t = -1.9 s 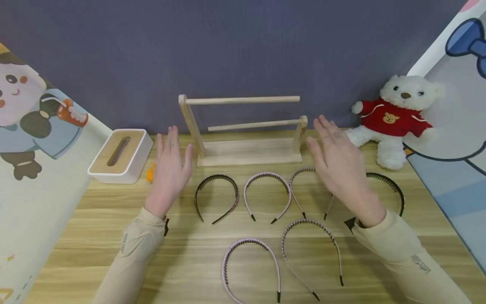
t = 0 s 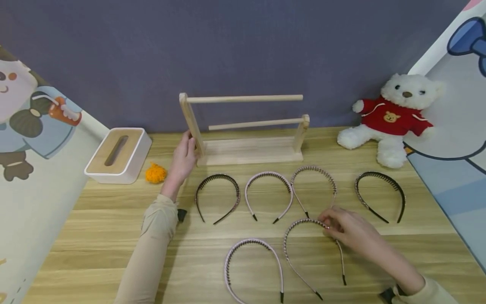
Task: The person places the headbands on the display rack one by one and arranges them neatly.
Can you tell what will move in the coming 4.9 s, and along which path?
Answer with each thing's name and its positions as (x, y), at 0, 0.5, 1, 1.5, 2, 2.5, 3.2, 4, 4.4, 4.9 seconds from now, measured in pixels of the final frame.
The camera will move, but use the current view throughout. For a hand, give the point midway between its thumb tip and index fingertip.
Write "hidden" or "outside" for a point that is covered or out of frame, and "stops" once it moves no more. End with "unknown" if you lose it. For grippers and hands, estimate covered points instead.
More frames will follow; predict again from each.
mauve striped toothed headband: (308, 220) (308, 223) (310, 225) (306, 222) (308, 209) (305, 191) (301, 159) (310, 116) (316, 96) (314, 86)
right hand: (323, 229) (325, 231) (327, 233) (327, 234) (331, 223) (332, 206) (330, 178) (335, 145) (334, 127) (328, 116)

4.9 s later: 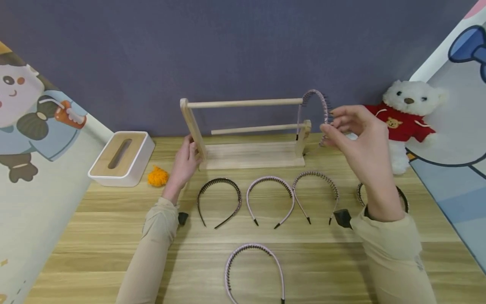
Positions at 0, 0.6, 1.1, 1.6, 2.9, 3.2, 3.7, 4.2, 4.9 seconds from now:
mauve striped toothed headband: (314, 91) (303, 85) (288, 80) (271, 81) (238, 85) (226, 89) (205, 95) (196, 96) (196, 100)
right hand: (329, 122) (317, 116) (302, 109) (285, 110) (246, 114) (234, 115) (210, 119) (199, 117) (200, 117)

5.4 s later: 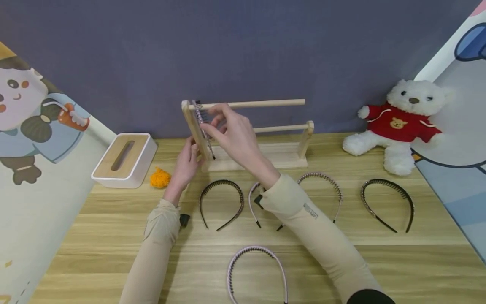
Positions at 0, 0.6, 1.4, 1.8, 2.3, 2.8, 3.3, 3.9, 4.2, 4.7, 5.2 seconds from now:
light pink toothed headband: (255, 247) (255, 247) (255, 247) (255, 247) (255, 247) (255, 247) (255, 247) (255, 247) (256, 247) (255, 243) (255, 227)
right hand: (206, 119) (223, 148) (249, 202) (257, 217) (263, 237) (266, 248) (267, 253) (267, 256) (267, 255) (267, 252) (271, 236)

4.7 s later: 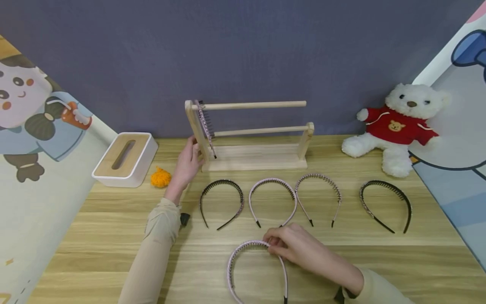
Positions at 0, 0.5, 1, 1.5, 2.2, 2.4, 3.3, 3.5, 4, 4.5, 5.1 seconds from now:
light pink toothed headband: (255, 241) (255, 225) (256, 214) (258, 198) (261, 170) (267, 162) (296, 126) (301, 122) (313, 114) (317, 105) (314, 96)
right hand: (267, 251) (271, 235) (273, 225) (278, 211) (288, 188) (293, 182) (321, 153) (325, 150) (335, 142) (338, 136) (334, 127)

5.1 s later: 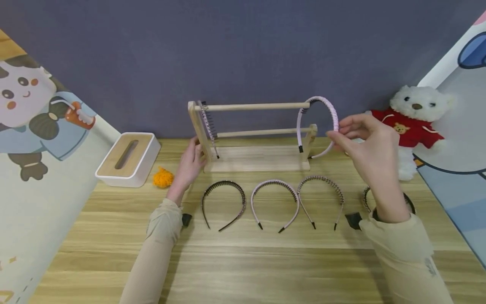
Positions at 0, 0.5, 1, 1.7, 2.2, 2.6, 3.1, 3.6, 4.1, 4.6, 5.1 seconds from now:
light pink toothed headband: (318, 98) (313, 92) (298, 88) (273, 81) (255, 79) (246, 76) (231, 76) (224, 83) (222, 94) (223, 100) (225, 104)
right hand: (338, 129) (333, 124) (318, 120) (293, 113) (274, 111) (262, 108) (246, 108) (235, 112) (230, 122) (228, 128) (227, 128)

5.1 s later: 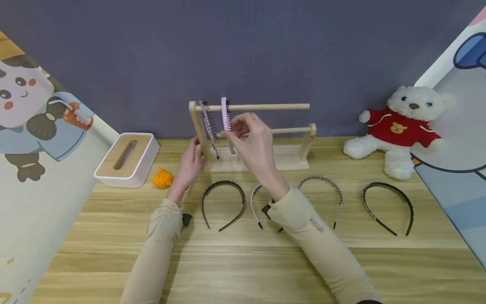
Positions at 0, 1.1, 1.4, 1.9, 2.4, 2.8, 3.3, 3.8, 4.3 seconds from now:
right hand: (227, 128) (280, 130) (298, 133) (326, 140) (364, 154) (388, 168) (398, 186) (406, 188) (408, 192)

